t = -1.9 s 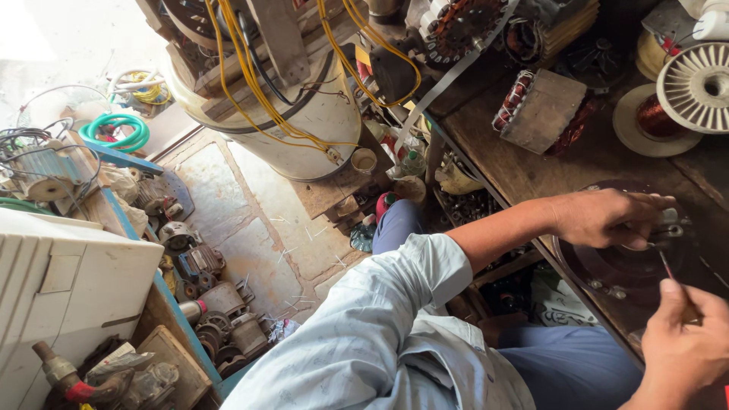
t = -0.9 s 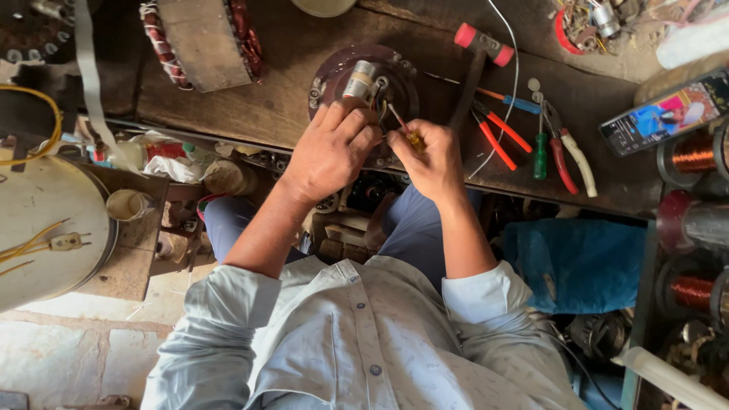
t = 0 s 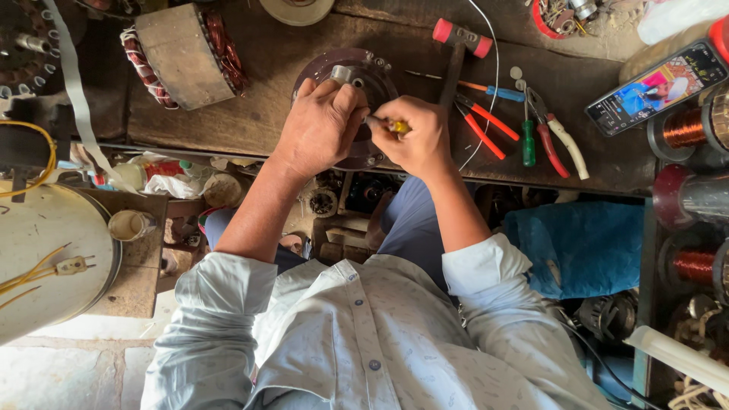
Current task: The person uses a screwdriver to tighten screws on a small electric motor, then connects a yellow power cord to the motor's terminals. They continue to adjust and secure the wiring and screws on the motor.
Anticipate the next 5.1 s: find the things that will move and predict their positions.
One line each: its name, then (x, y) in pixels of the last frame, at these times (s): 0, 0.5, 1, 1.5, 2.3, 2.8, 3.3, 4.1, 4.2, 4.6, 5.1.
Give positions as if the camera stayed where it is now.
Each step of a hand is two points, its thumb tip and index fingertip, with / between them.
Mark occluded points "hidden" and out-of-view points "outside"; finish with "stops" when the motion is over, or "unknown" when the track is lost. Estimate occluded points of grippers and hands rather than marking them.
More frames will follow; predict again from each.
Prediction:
yellow-handled screwdriver: (394, 125) (399, 99) (391, 102) (400, 101) (409, 95) (396, 134) (401, 149) (413, 137) (412, 133) (413, 113) (411, 112)
round maroon fan motor with capacitor: (345, 106) (340, 101) (336, 99) (336, 96) (333, 93) (348, 96) (373, 109) (373, 110) (373, 109) (367, 105) (366, 95)
left hand: (364, 113)/(358, 104) (361, 116)/(354, 106) (353, 109)/(350, 102) (356, 118)/(353, 109) (306, 87)/(291, 75) (342, 124)/(345, 99) (359, 115)/(361, 103) (381, 114)/(379, 90) (385, 109)/(379, 89) (384, 97)/(379, 71) (381, 94)/(382, 60)
right hand: (375, 120)/(383, 118) (374, 118)/(377, 118) (369, 110)/(371, 118) (370, 120)/(374, 117) (375, 97)/(384, 98) (396, 142)/(400, 130) (397, 148)/(400, 138) (410, 141)/(415, 132) (413, 138)/(414, 128) (418, 121)/(416, 110) (411, 119)/(413, 117)

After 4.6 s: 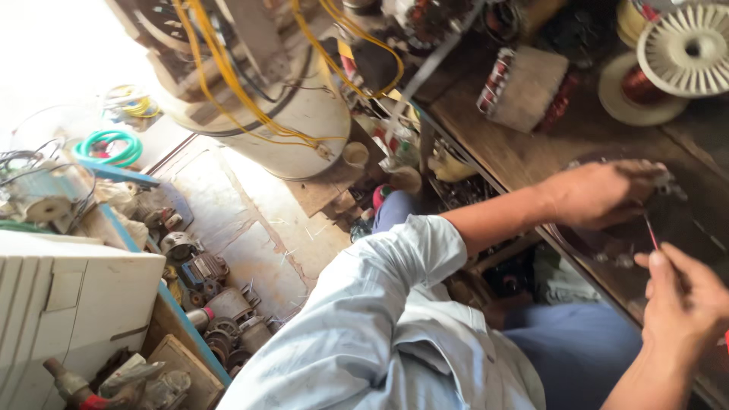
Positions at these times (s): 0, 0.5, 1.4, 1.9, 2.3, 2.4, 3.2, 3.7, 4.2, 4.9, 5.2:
yellow-handled screwdriver: (660, 253) (657, 251) (659, 243) (652, 230) (653, 232) (655, 243) (656, 257) (659, 264) (659, 260) (679, 281) (637, 266)
round maroon fan motor with capacitor: (615, 210) (620, 201) (613, 191) (609, 190) (613, 193) (612, 193) (609, 205) (609, 208) (609, 209) (618, 213) (610, 216)
left hand: (644, 216)/(661, 191) (639, 212)/(671, 185) (632, 201)/(655, 177) (625, 198)/(658, 172) (625, 202)/(655, 172) (628, 207)/(647, 174) (611, 224)/(613, 211) (611, 225)/(614, 212) (613, 226)/(615, 213) (592, 227)/(608, 199) (591, 235)/(603, 222)
right hand: (659, 264)/(665, 254) (652, 257)/(655, 257) (646, 237)/(658, 243) (654, 234)/(659, 235) (651, 240)/(659, 239) (648, 240)/(658, 238) (651, 249)/(675, 246) (650, 252)/(675, 246) (649, 253)/(677, 246) (659, 267)/(672, 264) (618, 245)/(632, 237)

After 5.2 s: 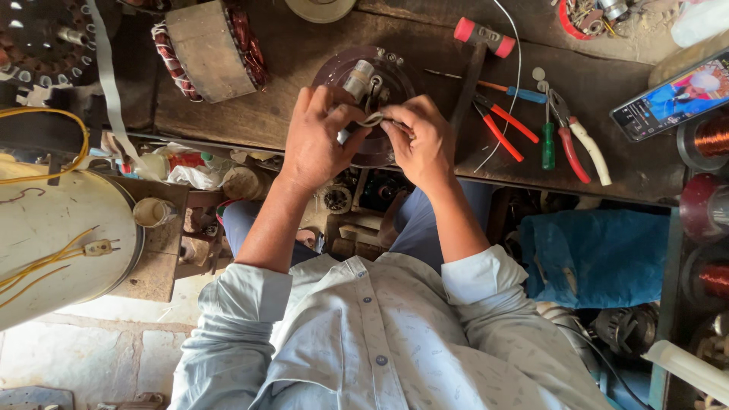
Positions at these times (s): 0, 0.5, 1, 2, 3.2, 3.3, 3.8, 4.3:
yellow power cord with plug: (43, 260) (43, 260) (43, 260) (43, 260) (43, 260) (43, 260) (43, 260) outside
left hand: (362, 131)/(359, 116) (367, 150)/(366, 135) (373, 138)/(374, 127) (347, 151)/(347, 134) (287, 102)/(299, 137) (288, 112)/(300, 143) (261, 133)/(271, 151) outside
right hand: (385, 123)/(387, 111) (381, 130)/(381, 116) (383, 136)/(389, 135) (384, 135)/(373, 122) (409, 160)/(411, 162) (456, 130)/(470, 123) (464, 133)/(473, 99) (459, 94)/(474, 69)

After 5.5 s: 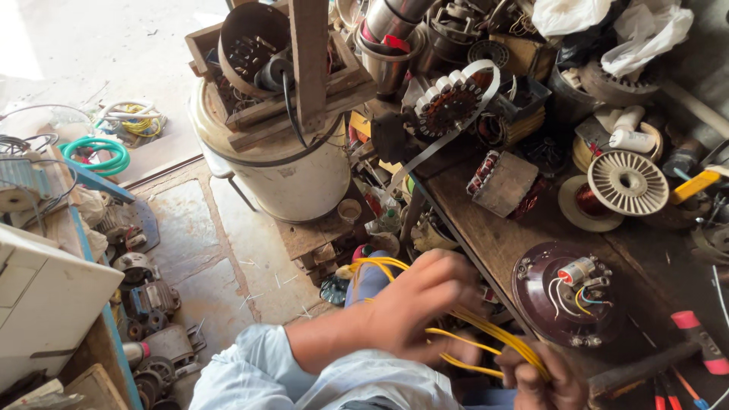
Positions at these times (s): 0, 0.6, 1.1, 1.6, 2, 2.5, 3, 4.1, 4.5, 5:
yellow power cord with plug: (478, 325) (427, 316) (405, 294) (413, 253) (424, 286) (427, 338) (525, 397) (570, 324) (603, 344) (569, 352)
left hand: (459, 355)/(456, 312) (354, 209)/(387, 223) (404, 218)/(406, 249) (440, 264)/(460, 268) (406, 265)/(427, 270) (454, 360)/(463, 341) (425, 317)/(429, 322) (541, 327)/(544, 325) (570, 335)/(577, 327) (522, 318)/(534, 315)
right hand: (522, 372)/(515, 352) (511, 407)/(548, 393) (436, 357)/(450, 326) (446, 313)/(455, 296) (536, 372)/(532, 361) (505, 392)/(506, 363) outside unknown

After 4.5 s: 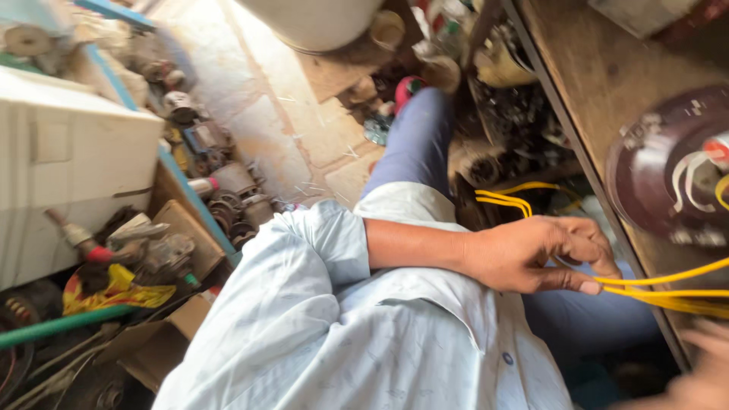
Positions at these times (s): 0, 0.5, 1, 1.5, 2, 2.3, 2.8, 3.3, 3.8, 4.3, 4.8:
yellow power cord with plug: (644, 290) (614, 283) (619, 294) (619, 292) (617, 292) (616, 291) (629, 299) (668, 312) (673, 314) (666, 306) (674, 311)
left hand: (591, 293)/(608, 283) (528, 268)/(548, 264) (553, 272)/(561, 266) (550, 269)/(557, 263) (548, 269)/(553, 263) (547, 268)/(553, 262) (553, 270)/(555, 269) (578, 279)/(573, 277) (582, 278)/(579, 276) (578, 276)/(573, 273) (607, 284)/(602, 280)
right hand: (655, 314)/(699, 310) (561, 322)/(581, 319) (639, 328)/(660, 313) (639, 308)/(657, 291) (639, 303)/(657, 287) (651, 310)/(672, 295) outside/(727, 284) outside outside outside outside

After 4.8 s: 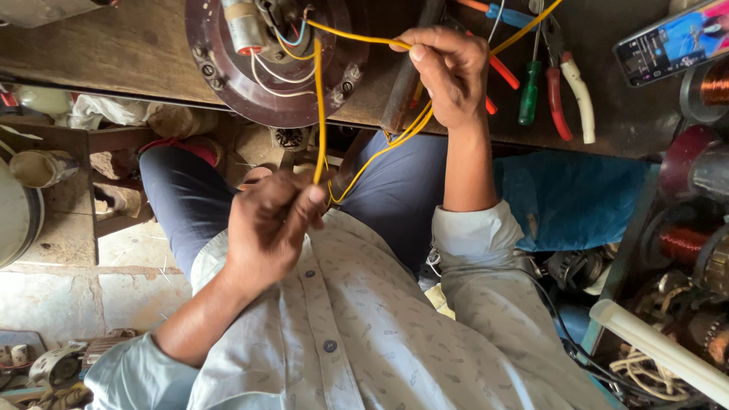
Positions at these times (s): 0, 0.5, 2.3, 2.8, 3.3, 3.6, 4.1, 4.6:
round maroon fan motor with capacitor: (276, 46) (276, 46) (276, 46) (276, 46) (276, 46) (276, 46) (276, 46) (243, 69)
yellow power cord with plug: (390, 146) (388, 149) (159, 236) outside hidden hidden hidden outside
left hand: (322, 193)/(326, 186) (302, 176)/(314, 164) (19, 309)/(81, 274) outside outside unknown

